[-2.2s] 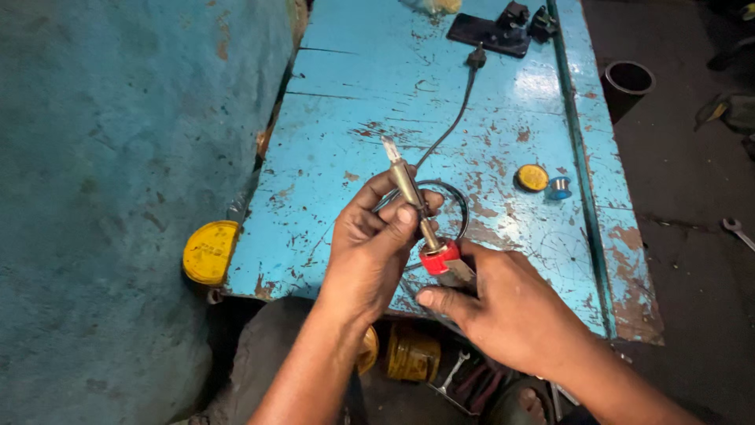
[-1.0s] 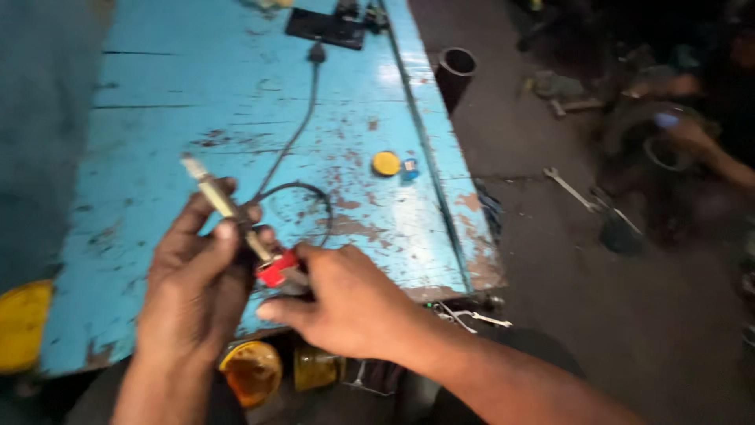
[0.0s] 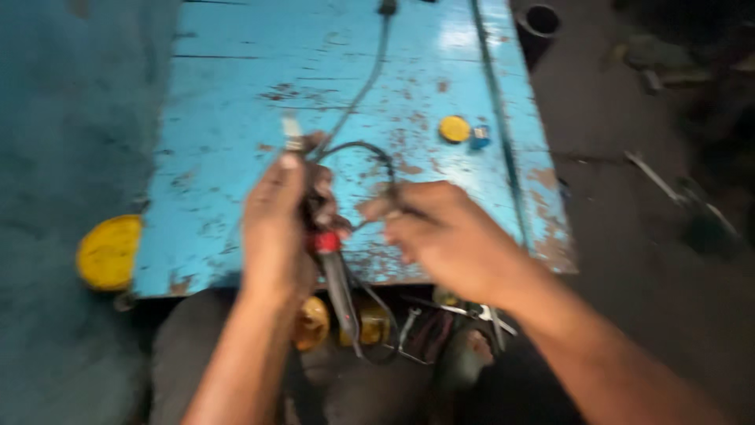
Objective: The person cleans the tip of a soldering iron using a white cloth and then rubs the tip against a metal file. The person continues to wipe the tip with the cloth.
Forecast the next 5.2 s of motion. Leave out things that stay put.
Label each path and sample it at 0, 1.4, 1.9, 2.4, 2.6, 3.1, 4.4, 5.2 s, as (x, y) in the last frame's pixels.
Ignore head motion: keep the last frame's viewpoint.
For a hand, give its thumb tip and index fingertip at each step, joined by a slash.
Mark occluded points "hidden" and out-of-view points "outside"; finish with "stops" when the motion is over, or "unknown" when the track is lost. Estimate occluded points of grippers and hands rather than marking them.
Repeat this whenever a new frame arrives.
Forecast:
soldering iron with red collar: (323, 236) (365, 220) (359, 218) (346, 222) (352, 219) (364, 225) (389, 304) (336, 286)
dark flat metal file: (399, 209) (385, 192) (383, 185) (409, 205) (366, 203) (379, 207) (428, 253) hidden
left hand: (297, 159)/(321, 144) (362, 203)/(379, 186) (361, 192)/(374, 215) (329, 181)/(359, 162) (334, 189)/(345, 149) (350, 190)/(368, 164) (390, 301)/(407, 319) (313, 248)/(339, 258)
right hand: (393, 225)/(372, 223) (387, 207)/(375, 166) (389, 209)/(379, 162) (386, 209)/(376, 143) (357, 221)/(350, 164) (363, 211)/(369, 166) (414, 255)/(414, 223) (578, 176)/(581, 132)

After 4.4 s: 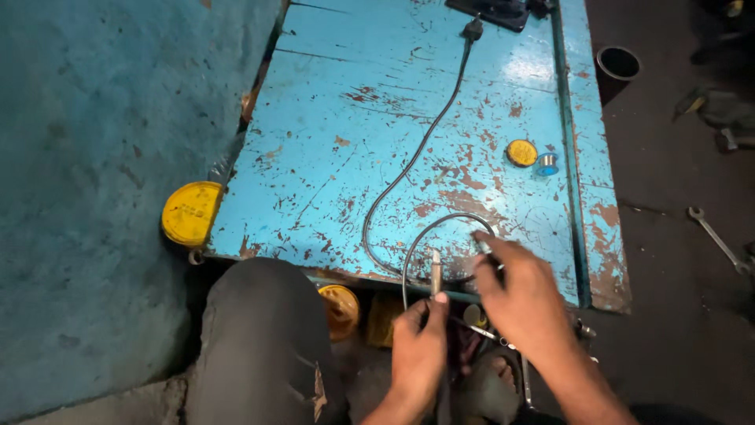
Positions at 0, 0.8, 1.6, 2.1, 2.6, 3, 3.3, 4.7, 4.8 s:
soldering iron with red collar: (438, 301) (396, 272) (412, 276) (409, 284) (423, 278) (423, 275) (424, 274) (413, 271) (422, 269)
dark flat metal file: (491, 256) hidden (410, 239) (416, 254) (432, 277) (432, 274) (428, 263) (431, 251) (436, 256)
left hand: (440, 298)/(452, 318) (383, 234)/(402, 248) (416, 274)/(406, 258) (404, 282)/(414, 281) (419, 283)/(431, 286) (418, 283)/(433, 279) (419, 286)/(434, 284) (425, 282)/(431, 290) (428, 280)/(435, 285)
right hand: (478, 256)/(481, 227) (645, 212)/(655, 170) (414, 243)/(410, 229) (422, 260)/(419, 243) (422, 280)/(428, 255) (421, 277)/(427, 250) (420, 264)/(423, 238) (438, 266)/(438, 250) (436, 271)/(437, 259)

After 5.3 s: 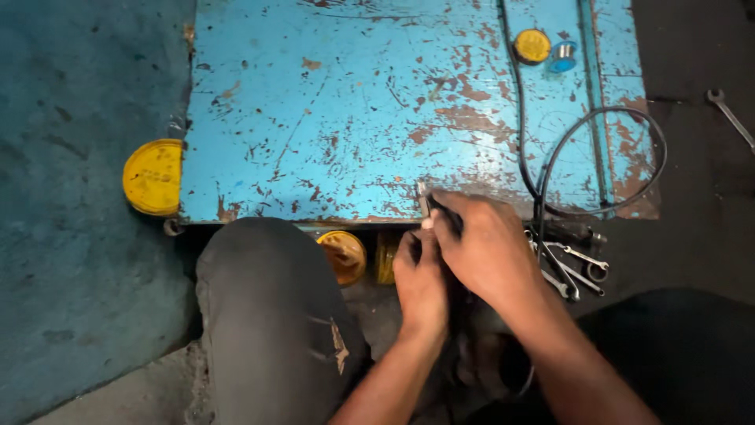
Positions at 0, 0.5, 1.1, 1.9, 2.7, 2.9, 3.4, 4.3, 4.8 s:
dark flat metal file: (446, 215) (437, 213) (441, 219) (429, 200) (439, 209) (446, 217) (440, 215) (435, 217) (439, 208)
left hand: (425, 224)/(425, 229) (422, 225)/(440, 231) (433, 231)/(450, 235) (443, 236)/(456, 246) (438, 235)/(454, 242) (435, 234)/(447, 234) (441, 234)/(453, 239) (447, 241)/(454, 243) (447, 244)/(450, 243)
right hand: (434, 216)/(437, 196) (429, 216)/(432, 189) (430, 218)/(435, 198) (416, 201)/(417, 174) (431, 212)/(429, 187) (435, 217)/(438, 195) (425, 216)/(427, 189) (422, 214)/(423, 186) (429, 212)/(431, 186)

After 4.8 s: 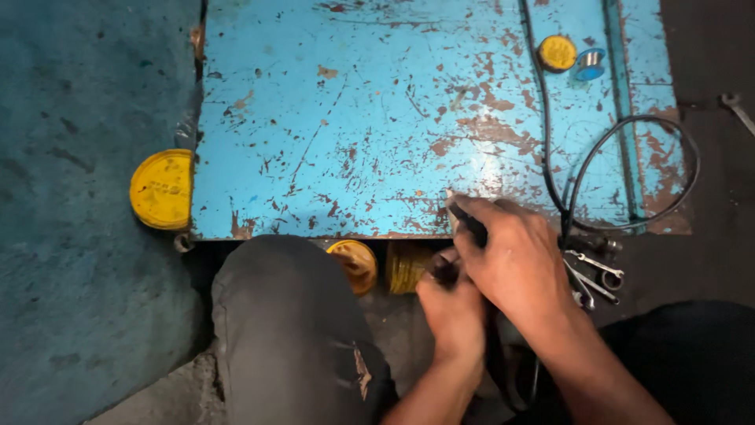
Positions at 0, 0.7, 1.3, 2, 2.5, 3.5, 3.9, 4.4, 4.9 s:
soldering iron with red collar: (454, 227) (461, 231) (457, 242) (457, 242) (457, 237) (447, 232) (445, 229) (443, 223) (454, 230)
dark flat metal file: (470, 224) (489, 219) (523, 203) (520, 206) (503, 221) (464, 225) (464, 229) (460, 221) (472, 234)
left hand: (472, 258)/(475, 257) (460, 249)/(472, 247) (453, 253)/(467, 250) (454, 256)/(470, 254) (454, 250)/(479, 250) (476, 264)/(460, 250) (476, 262)/(465, 251) (477, 259)/(473, 256) (469, 256)/(472, 256)
right hand: (460, 229)/(461, 201) (475, 220)/(473, 192) (508, 201)/(516, 174) (507, 210)/(512, 182) (489, 224)/(490, 199) (455, 227)/(458, 203) (457, 234)/(459, 210) (454, 227)/(457, 200) (453, 227)/(454, 202)

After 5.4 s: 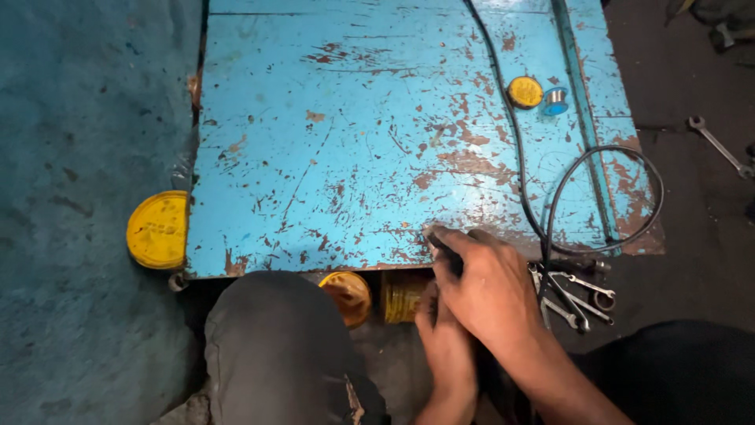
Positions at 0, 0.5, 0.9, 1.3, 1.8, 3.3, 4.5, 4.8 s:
left hand: (447, 285)/(456, 277) (464, 289)/(463, 274) (472, 290)/(468, 280) (473, 289)/(464, 271) (469, 286)/(467, 271) (465, 286)/(460, 271) (454, 289)/(471, 281) (460, 291)/(478, 287)

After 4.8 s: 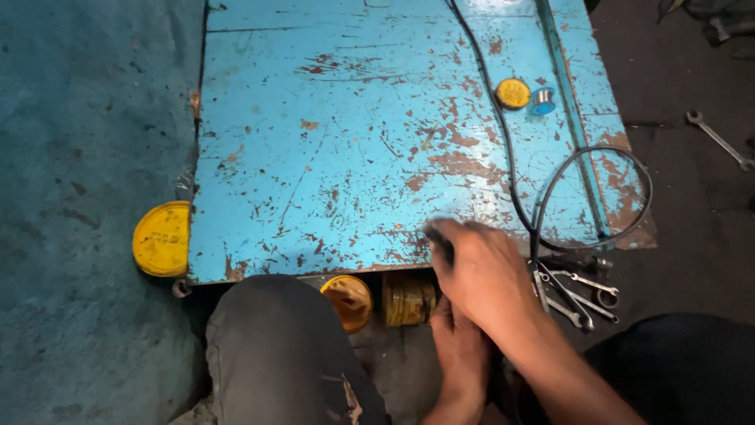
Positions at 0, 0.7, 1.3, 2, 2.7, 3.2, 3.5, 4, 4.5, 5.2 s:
soldering iron with red collar: (436, 262) (445, 255) (446, 259) (444, 254) (450, 257) (450, 286) (448, 284) (458, 267) (455, 259) (485, 284)
dark flat metal file: (442, 244) (457, 255) (457, 251) (456, 258) (467, 260) (458, 241) (454, 237) (478, 251) (462, 252) (499, 230)
left hand: (461, 291)/(480, 287) (469, 287)/(489, 285) (471, 289)/(487, 288) (467, 292)/(482, 292) (471, 288)/(484, 290) (473, 296)/(485, 294) (471, 296)/(482, 296) (465, 292)/(484, 287) (470, 294)/(480, 292) (512, 309)/(510, 293)
right hand: (437, 249)/(435, 229) (447, 256)/(448, 236) (452, 254)/(450, 232) (447, 255)/(444, 232) (451, 255)/(452, 234) (456, 249)/(455, 228) (452, 245)/(450, 222) (466, 255)/(469, 235) (453, 250)/(454, 229) (481, 232)/(485, 208)

